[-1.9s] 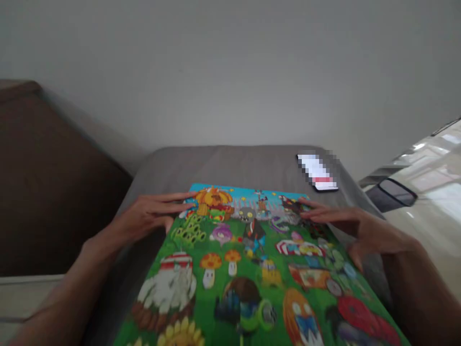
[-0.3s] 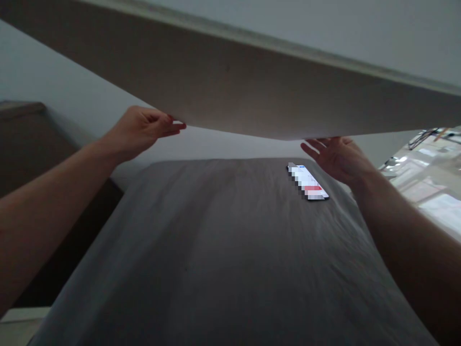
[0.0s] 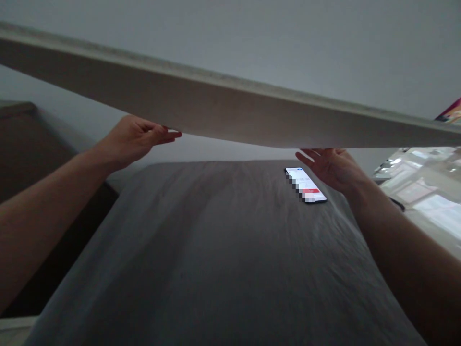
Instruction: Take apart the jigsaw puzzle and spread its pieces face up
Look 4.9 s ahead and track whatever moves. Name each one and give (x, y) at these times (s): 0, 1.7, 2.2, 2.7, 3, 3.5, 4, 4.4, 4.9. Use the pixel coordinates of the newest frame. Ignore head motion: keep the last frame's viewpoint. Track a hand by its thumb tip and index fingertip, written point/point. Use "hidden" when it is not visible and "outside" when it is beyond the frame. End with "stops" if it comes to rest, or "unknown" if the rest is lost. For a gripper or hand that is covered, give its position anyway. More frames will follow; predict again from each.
wooden puzzle board with cartoon picture: (238, 111) (234, 147) (230, 163) (242, 162) (248, 292) (232, 305) (232, 301) stops
left hand: (175, 123)/(176, 140) (173, 179)/(173, 189) (184, 189)/(181, 175) (170, 218)/(170, 209) (150, 270)/(157, 262) (209, 288)/(224, 245) (220, 257)/(229, 230) (215, 205)/(216, 190) (206, 186)/(206, 177)
right hand: (319, 144)/(313, 149) (292, 177)/(288, 182) (273, 193)/(273, 175) (300, 212)/(295, 200) (310, 248)/(301, 239) (287, 239)/(272, 219) (257, 226)/(253, 209) (243, 203)/(243, 189) (259, 190)/(261, 176)

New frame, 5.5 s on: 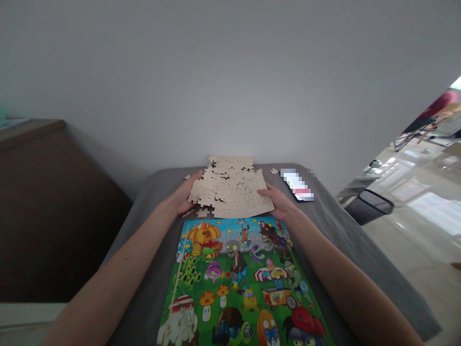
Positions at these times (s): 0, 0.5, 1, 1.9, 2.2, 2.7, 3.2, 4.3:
left hand: (207, 178)/(214, 180) (194, 170)/(211, 173) (193, 168)/(207, 169) (224, 229)/(231, 191) (222, 196)/(223, 183) (219, 171)/(220, 166) (225, 176)/(223, 165) (229, 182)/(230, 172)
right hand: (257, 192)/(253, 183) (265, 180)/(251, 181) (271, 176)/(263, 178) (245, 211)/(243, 194) (248, 202)/(248, 188) (248, 175)/(245, 168) (248, 169)/(247, 160) (245, 182)/(242, 172)

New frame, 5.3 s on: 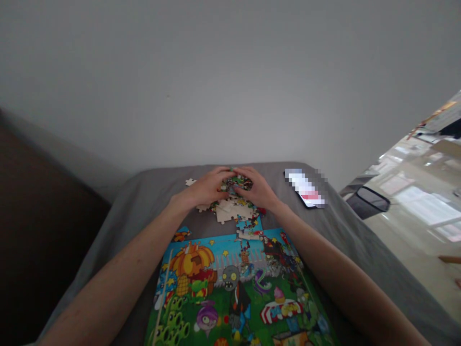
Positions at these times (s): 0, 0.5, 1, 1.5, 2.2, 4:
jigsaw puzzle pieces: (233, 200) (229, 199) (227, 199) (227, 192) (228, 188) (232, 184)
left hand: (229, 195)/(238, 175) (225, 220)/(233, 184) (227, 215)/(235, 183) (220, 196)/(229, 175) (214, 209)/(219, 172) (190, 229)/(212, 180)
right hand: (235, 188)/(229, 171) (229, 204)/(228, 175) (234, 225)/(226, 177) (243, 219)/(232, 174) (242, 214)/(232, 179) (259, 185)/(251, 177)

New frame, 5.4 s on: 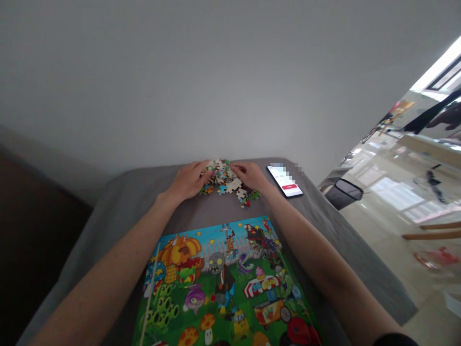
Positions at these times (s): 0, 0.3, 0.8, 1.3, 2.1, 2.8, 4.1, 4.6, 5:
left hand: (211, 172)/(210, 162) (214, 181)/(215, 170) (214, 172)/(212, 160) (211, 172)/(215, 167) (216, 174)/(217, 167) (213, 170)/(217, 166) (220, 183)/(219, 174) (215, 179)/(215, 171) (217, 183)/(216, 173)
right hand: (231, 168)/(228, 169) (232, 176)/(231, 165) (234, 167)/(230, 163) (225, 177)/(223, 163) (229, 174)/(229, 164) (231, 167)/(224, 166) (222, 181)/(219, 172) (226, 169)/(228, 160) (214, 169)/(214, 163)

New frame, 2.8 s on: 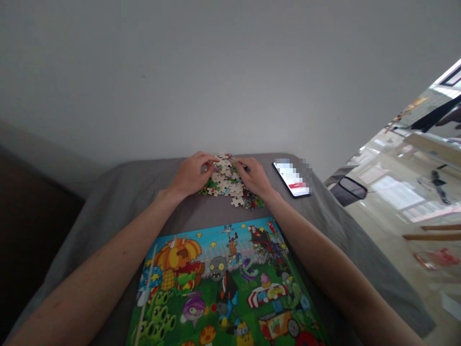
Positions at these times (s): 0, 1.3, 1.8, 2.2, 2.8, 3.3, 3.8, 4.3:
left hand: (215, 166)/(220, 162) (222, 180)/(221, 170) (217, 176)/(217, 167) (219, 179)/(219, 169) (226, 196)/(225, 169) (230, 182)/(235, 175) (233, 188)/(238, 186) (226, 178)/(229, 170)
right hand: (235, 163)/(227, 162) (225, 178)/(222, 168) (229, 164)/(232, 156) (216, 165)/(216, 157) (246, 203)/(242, 190) (243, 213)/(239, 191) (254, 195)/(249, 184) (258, 197)/(251, 181)

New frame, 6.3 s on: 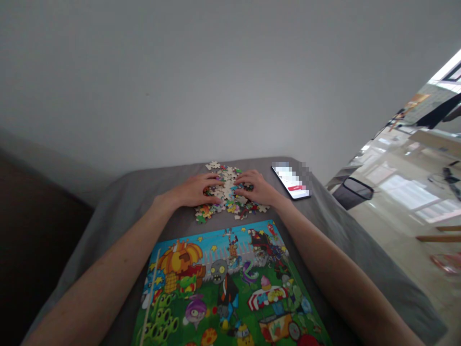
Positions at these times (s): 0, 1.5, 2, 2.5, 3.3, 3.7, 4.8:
left hand: (220, 201)/(223, 185) (218, 191)/(221, 185) (228, 198)/(232, 187) (218, 187)/(215, 185) (217, 190)/(216, 187) (191, 210)/(205, 183) (222, 205)/(223, 184)
right hand: (235, 190)/(232, 186) (239, 184)/(237, 182) (232, 200)/(227, 183) (241, 186)/(237, 186) (233, 193)/(228, 184) (240, 181)/(235, 177) (232, 292)/(182, 308)

